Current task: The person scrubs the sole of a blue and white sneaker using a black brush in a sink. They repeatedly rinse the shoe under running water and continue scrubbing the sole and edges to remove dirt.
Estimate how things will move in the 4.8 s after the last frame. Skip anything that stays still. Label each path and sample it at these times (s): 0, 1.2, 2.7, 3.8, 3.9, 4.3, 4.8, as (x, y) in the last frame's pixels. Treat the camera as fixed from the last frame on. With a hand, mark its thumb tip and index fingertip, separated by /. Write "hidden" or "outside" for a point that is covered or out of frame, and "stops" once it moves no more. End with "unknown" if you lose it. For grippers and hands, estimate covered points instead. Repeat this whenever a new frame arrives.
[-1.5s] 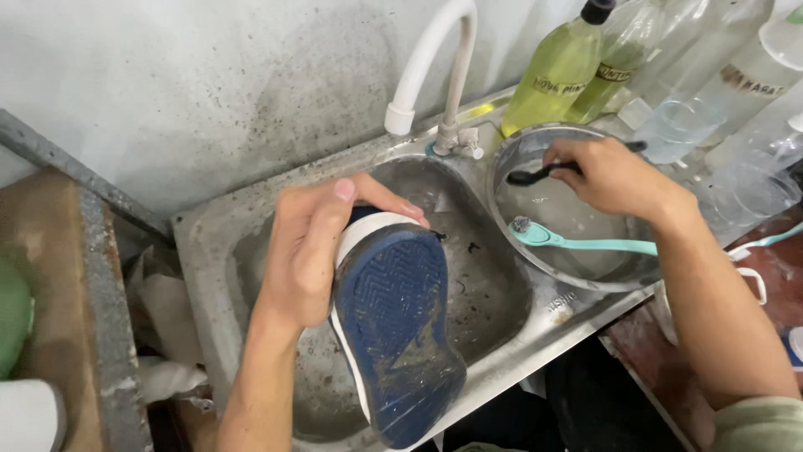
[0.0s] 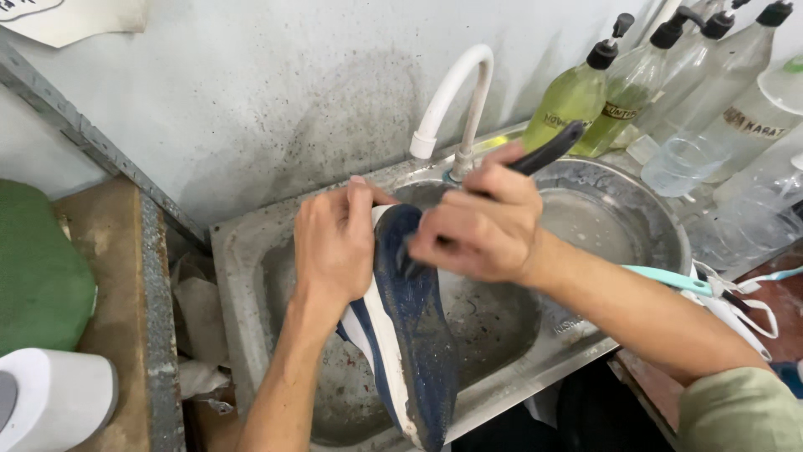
black scrubbing brush: (492, 195) (471, 202) (453, 185) (461, 231) (462, 197) (473, 163) (465, 191)
right hand: (415, 215)/(422, 231) (405, 227)/(410, 239) (405, 197)/(401, 201) (404, 252)/(406, 264) (415, 209)/(411, 214) (425, 167)/(421, 171) (418, 204)/(414, 208)

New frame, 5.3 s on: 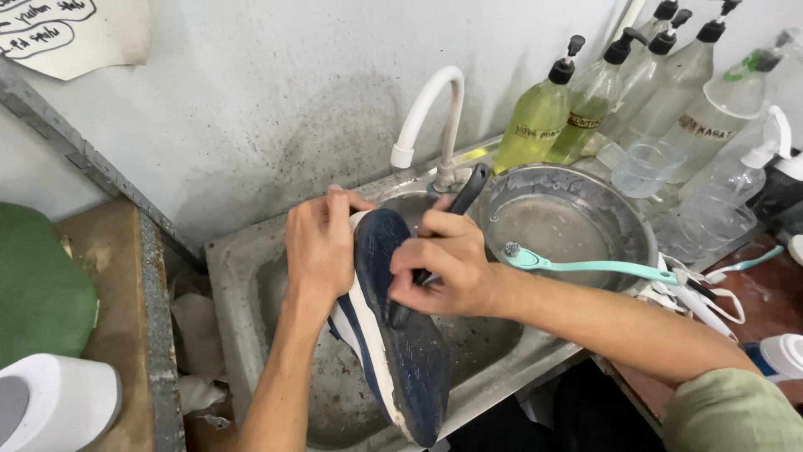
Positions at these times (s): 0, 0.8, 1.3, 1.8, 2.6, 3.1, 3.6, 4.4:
black scrubbing brush: (439, 244) (475, 154) (581, 218) (562, 167) (490, 192) (465, 244) (476, 176) (447, 206)
left hand: (334, 188)/(381, 210) (339, 188)/(381, 208) (345, 195)/(409, 227) (352, 187)/(400, 221) (348, 191)/(392, 215) (343, 187)/(384, 212) stops
right hand: (394, 258)/(392, 270) (436, 153)/(440, 156) (564, 224)/(555, 221) (514, 192)/(509, 175) (446, 216)/(443, 213) (432, 277)/(428, 281) (432, 203)/(430, 202) (405, 249)/(402, 253)

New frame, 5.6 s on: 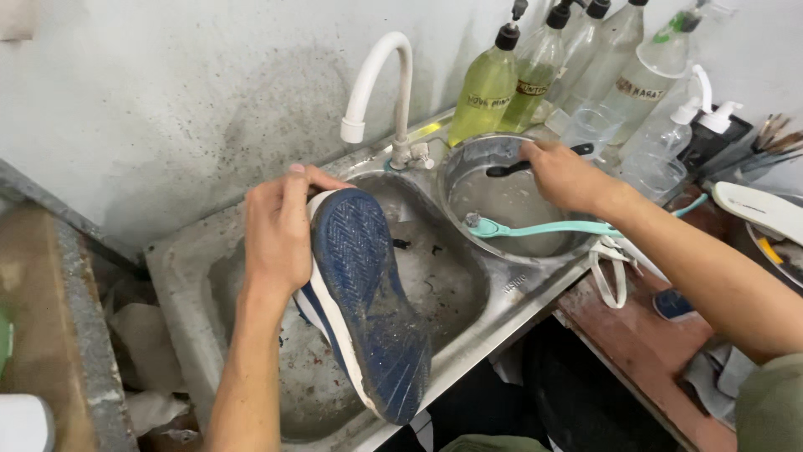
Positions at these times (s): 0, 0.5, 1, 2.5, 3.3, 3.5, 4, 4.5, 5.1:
black scrubbing brush: (540, 161) (520, 165) (451, 128) (385, 206) (431, 175) (427, 216) (441, 175) (421, 232) (444, 154)
left hand: (296, 166)/(351, 192) (294, 167)/(349, 192) (292, 167)/(347, 198) (287, 168)/(337, 193) stops
right hand: (536, 166)/(526, 160) (514, 176)/(500, 170) (406, 165)/(422, 140) (333, 244)/(336, 246) (392, 172)/(399, 173) (390, 219)/(396, 221) (400, 173)/(406, 176) (378, 247)/(381, 248) (411, 155)/(408, 152)

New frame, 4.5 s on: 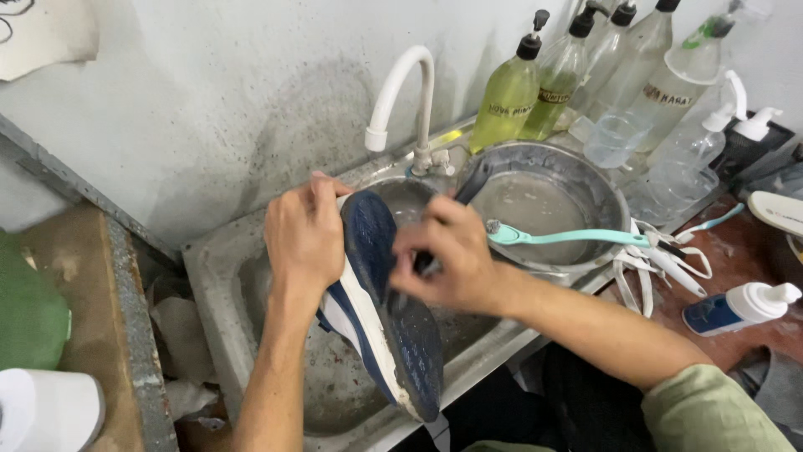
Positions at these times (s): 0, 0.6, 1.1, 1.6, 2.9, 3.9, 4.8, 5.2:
black scrubbing brush: (439, 236) (463, 161) (464, 179) (450, 224) (536, 142) (465, 178) (453, 114) (442, 163)
left hand: (319, 174)/(356, 199) (316, 178)/(362, 199) (310, 179)/(357, 199) (316, 172)/(359, 195) (327, 174)/(388, 203) (330, 177)/(379, 202) (326, 177)/(379, 204) (316, 173)/(370, 200)
right hand: (398, 250)/(400, 251) (431, 162)/(428, 160) (429, 177)/(432, 180) (409, 228)/(411, 229) (507, 157)/(496, 152) (425, 179)/(432, 178) (415, 127)/(413, 122) (385, 186)/(394, 194)

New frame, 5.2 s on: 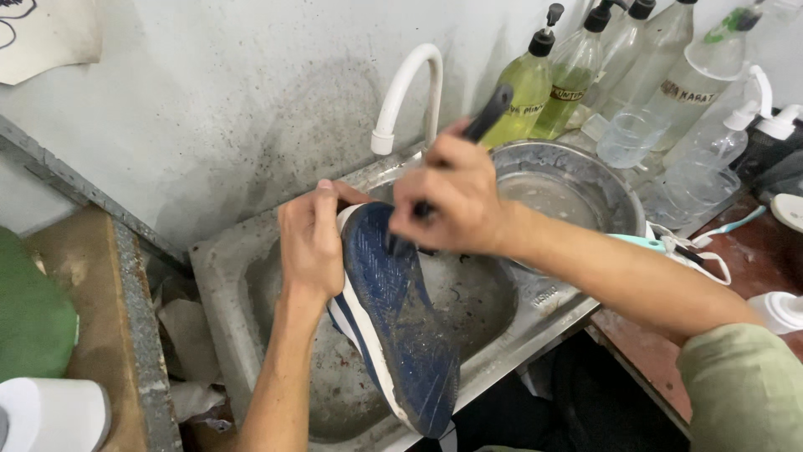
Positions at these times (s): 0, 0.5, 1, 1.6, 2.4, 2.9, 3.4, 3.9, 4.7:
blue and white sneaker: (397, 318) (398, 319) (395, 319) (396, 320) (382, 333) (378, 322) (382, 317) (382, 307) (378, 301)
black scrubbing brush: (449, 169) (451, 159) (432, 212) (437, 221) (585, 189) (579, 140) (557, 152) (579, 160) (574, 200)
left hand: (320, 180)/(375, 206) (326, 182)/(376, 207) (316, 180)/(371, 205) (320, 180)/(373, 207) (300, 185)/(380, 232) (302, 177)/(379, 221) (318, 179)/(383, 218) (327, 189)/(392, 224) (328, 186)/(392, 222)
right hand: (390, 194)/(400, 201) (410, 172)/(413, 178) (393, 230)/(397, 244) (385, 250)/(400, 249) (577, 198)/(569, 195) (556, 156)/(554, 136) (534, 168)/(527, 148) (557, 171)/(552, 156) (556, 216)/(543, 197)

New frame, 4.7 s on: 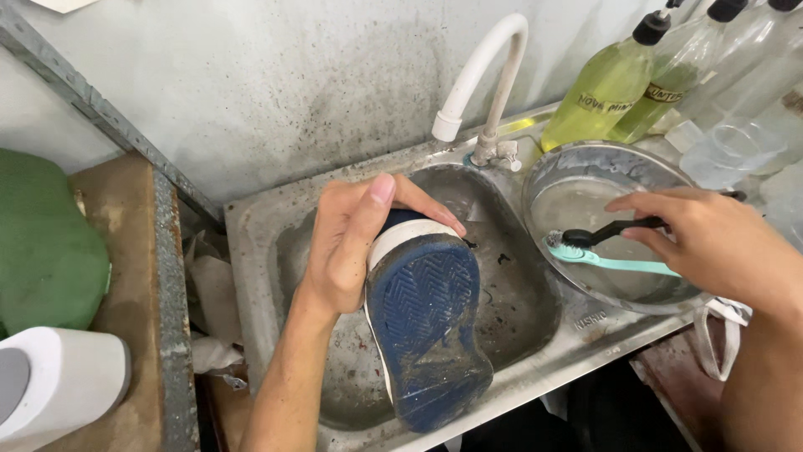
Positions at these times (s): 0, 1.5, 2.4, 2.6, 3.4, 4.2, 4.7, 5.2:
black scrubbing brush: (652, 220) (608, 288) (614, 285) (615, 285) (624, 256) (574, 229) (569, 225) (572, 205)
left hand: (387, 179)/(451, 228) (389, 176)/(454, 227) (392, 179)/(454, 228) (392, 181)/(451, 228) (392, 176)/(454, 226) (391, 171)/(451, 214) (391, 168)/(446, 214) (383, 164)/(439, 208)
right hand: (627, 235)/(614, 210) (585, 297)/(573, 296) (592, 297)/(577, 292) (598, 296)/(578, 292) (550, 305)/(555, 239) (496, 266)/(505, 244) (492, 261)/(508, 243) (487, 244)/(506, 223)

